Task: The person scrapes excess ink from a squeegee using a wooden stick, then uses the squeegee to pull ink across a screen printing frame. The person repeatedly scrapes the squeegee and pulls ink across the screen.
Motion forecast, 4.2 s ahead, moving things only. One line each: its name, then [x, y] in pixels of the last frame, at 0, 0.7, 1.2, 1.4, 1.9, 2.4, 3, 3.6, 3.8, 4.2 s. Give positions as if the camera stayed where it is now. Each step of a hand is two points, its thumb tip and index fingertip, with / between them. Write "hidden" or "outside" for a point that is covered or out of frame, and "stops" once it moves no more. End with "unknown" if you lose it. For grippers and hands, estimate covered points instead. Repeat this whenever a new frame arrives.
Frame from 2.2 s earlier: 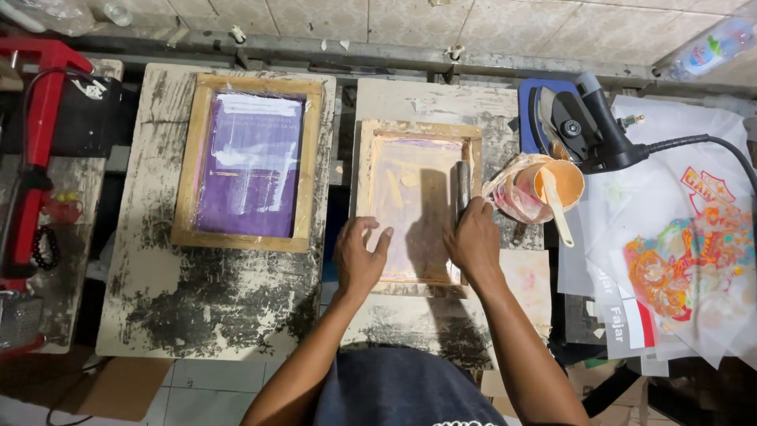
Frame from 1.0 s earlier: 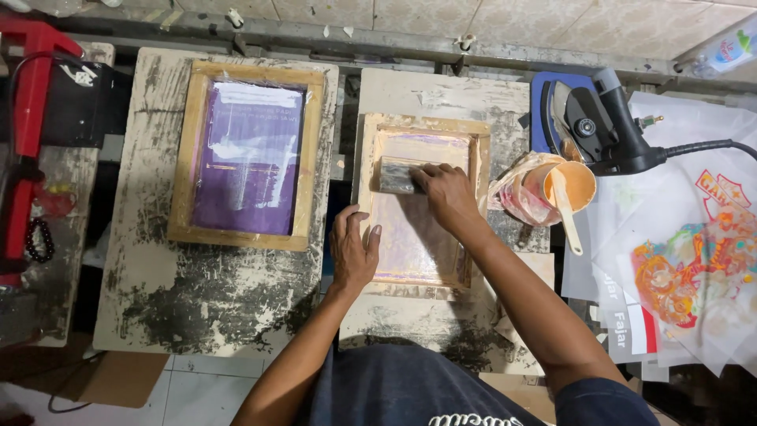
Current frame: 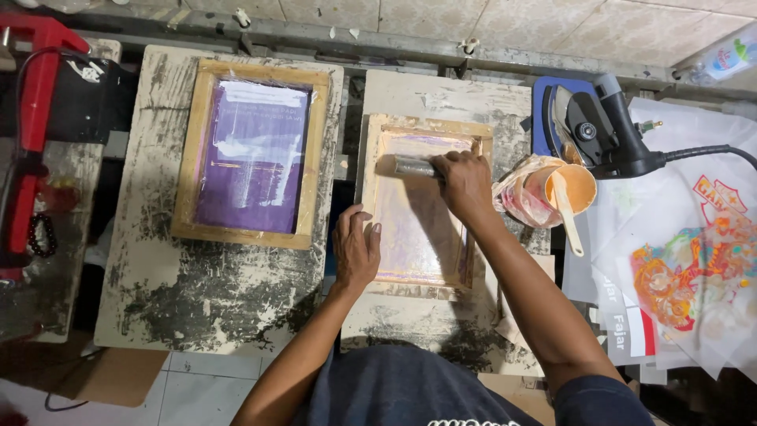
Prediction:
metal-handled squeegee: [423, 168] [417, 179] [418, 162] [417, 199] [415, 200] [415, 180] [420, 201] [419, 211] [420, 195] [418, 209]
right hand: [437, 175]/[435, 169] [426, 187]/[424, 180] [433, 172]/[434, 167] [432, 205]/[431, 204] [425, 207]/[421, 198] [432, 190]/[432, 185] [428, 207]/[425, 201] [436, 221]/[435, 217] [437, 209]/[437, 199] [433, 218]/[428, 207]

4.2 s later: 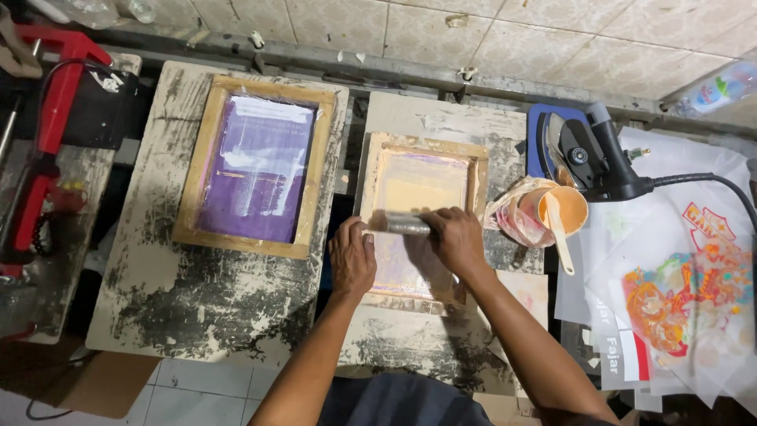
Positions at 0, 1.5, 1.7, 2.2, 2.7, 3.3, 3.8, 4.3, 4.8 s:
metal-handled squeegee: [414, 224] [412, 205] [414, 233] [417, 220] [414, 219] [414, 227] [412, 196] [415, 194] [418, 168]
right hand: [428, 233]/[423, 222] [428, 216]/[429, 213] [433, 243]/[431, 237] [433, 234]/[429, 222] [431, 227]/[431, 226] [429, 241]/[426, 229] [433, 207]/[430, 201] [428, 199]/[424, 193] [433, 180]/[431, 173]

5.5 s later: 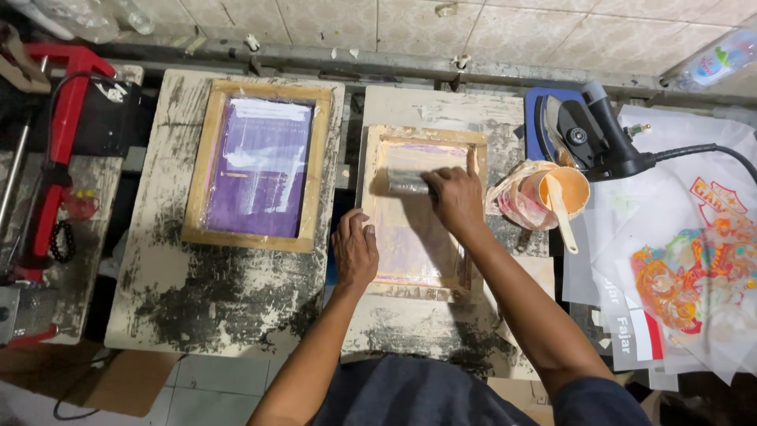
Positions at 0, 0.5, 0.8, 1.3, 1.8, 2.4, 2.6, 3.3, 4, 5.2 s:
metal-handled squeegee: [416, 182] [416, 167] [414, 198] [413, 189] [413, 163] [415, 183] [416, 212] [413, 221] [418, 185] [419, 179]
right hand: [429, 187]/[427, 185] [434, 176]/[433, 173] [427, 204]/[424, 200] [423, 194]/[417, 184] [428, 169]/[425, 165] [429, 190]/[423, 181] [428, 219]/[422, 209] [428, 223]/[429, 223] [435, 194]/[432, 188] [437, 190]/[432, 180]

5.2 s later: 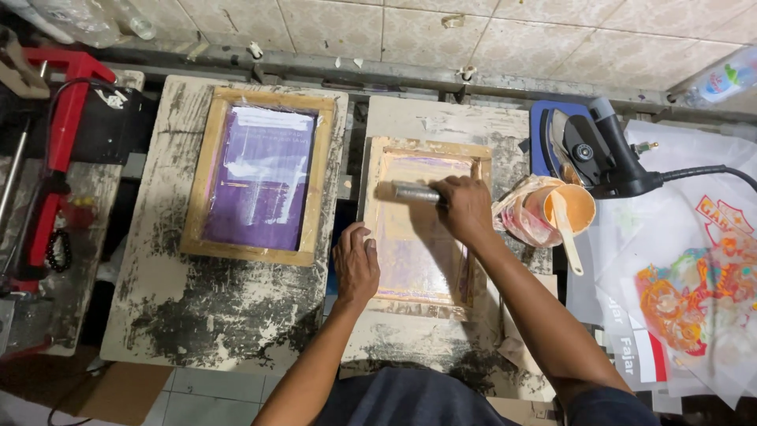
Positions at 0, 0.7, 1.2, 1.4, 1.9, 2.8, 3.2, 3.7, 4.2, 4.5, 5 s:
metal-handled squeegee: [422, 193] [420, 203] [420, 184] [416, 178] [431, 238] [514, 279] [521, 275] [500, 275] [448, 207] [420, 194] [420, 180]
left hand: [367, 239]/[370, 235] [368, 239]/[369, 235] [367, 241]/[370, 236] [367, 242]/[370, 237] [373, 257]/[368, 248] [382, 310]/[375, 293] [382, 304]/[376, 287] [380, 313]/[376, 288] [383, 274]/[368, 244] [379, 254]/[370, 229] [377, 251]/[369, 228]
right hand: [440, 204]/[436, 194] [436, 209]/[432, 205] [437, 193]/[435, 187] [430, 185]/[430, 181] [447, 262]/[441, 245] [507, 276]/[519, 270] [516, 279]/[527, 273] [494, 279]/[502, 270] [448, 232]/[456, 214] [432, 206]/[426, 194] [437, 196]/[433, 183]

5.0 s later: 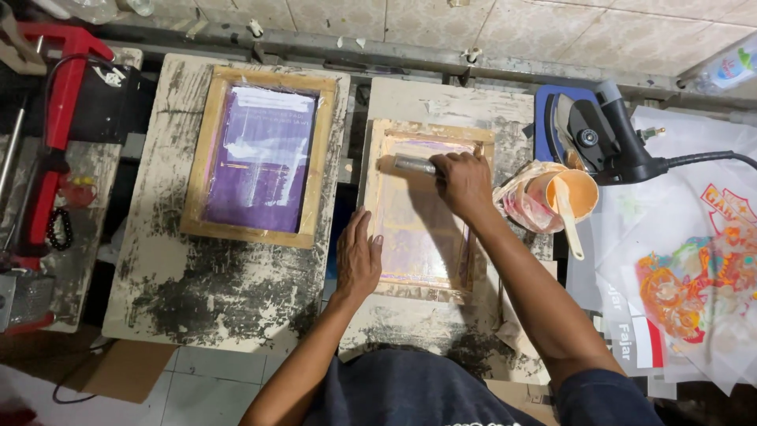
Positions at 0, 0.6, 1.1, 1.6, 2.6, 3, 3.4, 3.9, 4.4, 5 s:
metal-handled squeegee: [422, 166] [420, 187] [422, 169] [422, 206] [417, 220] [419, 192] [421, 166] [421, 191] [420, 192] [413, 231]
right hand: [439, 182]/[436, 169] [438, 202]/[434, 189] [439, 180]/[439, 173] [441, 219]/[443, 211] [438, 230]/[435, 222] [431, 204]/[431, 199] [440, 179]/[439, 170] [441, 202]/[439, 196] [439, 205]/[439, 196] [434, 245]/[436, 237]

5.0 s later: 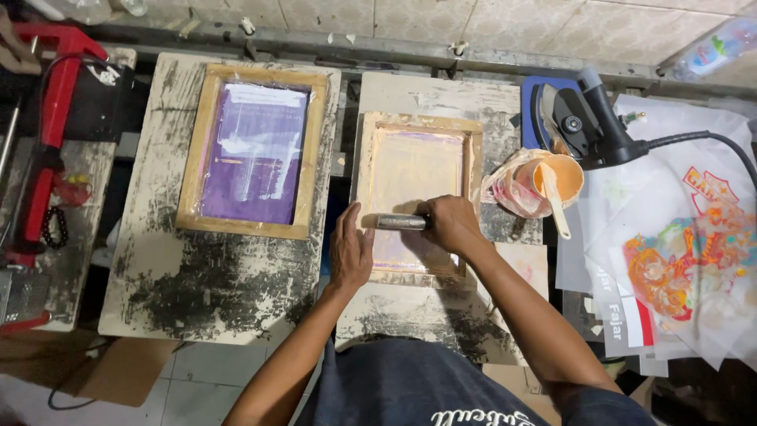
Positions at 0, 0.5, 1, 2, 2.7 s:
metal-handled squeegee: [407, 221] [477, 203] [505, 208] [497, 216] [456, 240]
left hand: [367, 229]/[359, 204] [383, 291]/[375, 272] [381, 284]/[376, 265] [383, 287]/[375, 260] [439, 124]/[434, 109]
right hand: [428, 234]/[429, 226] [472, 216]/[482, 204] [491, 224]/[505, 212] [489, 230]/[502, 221] [455, 250]/[461, 241]

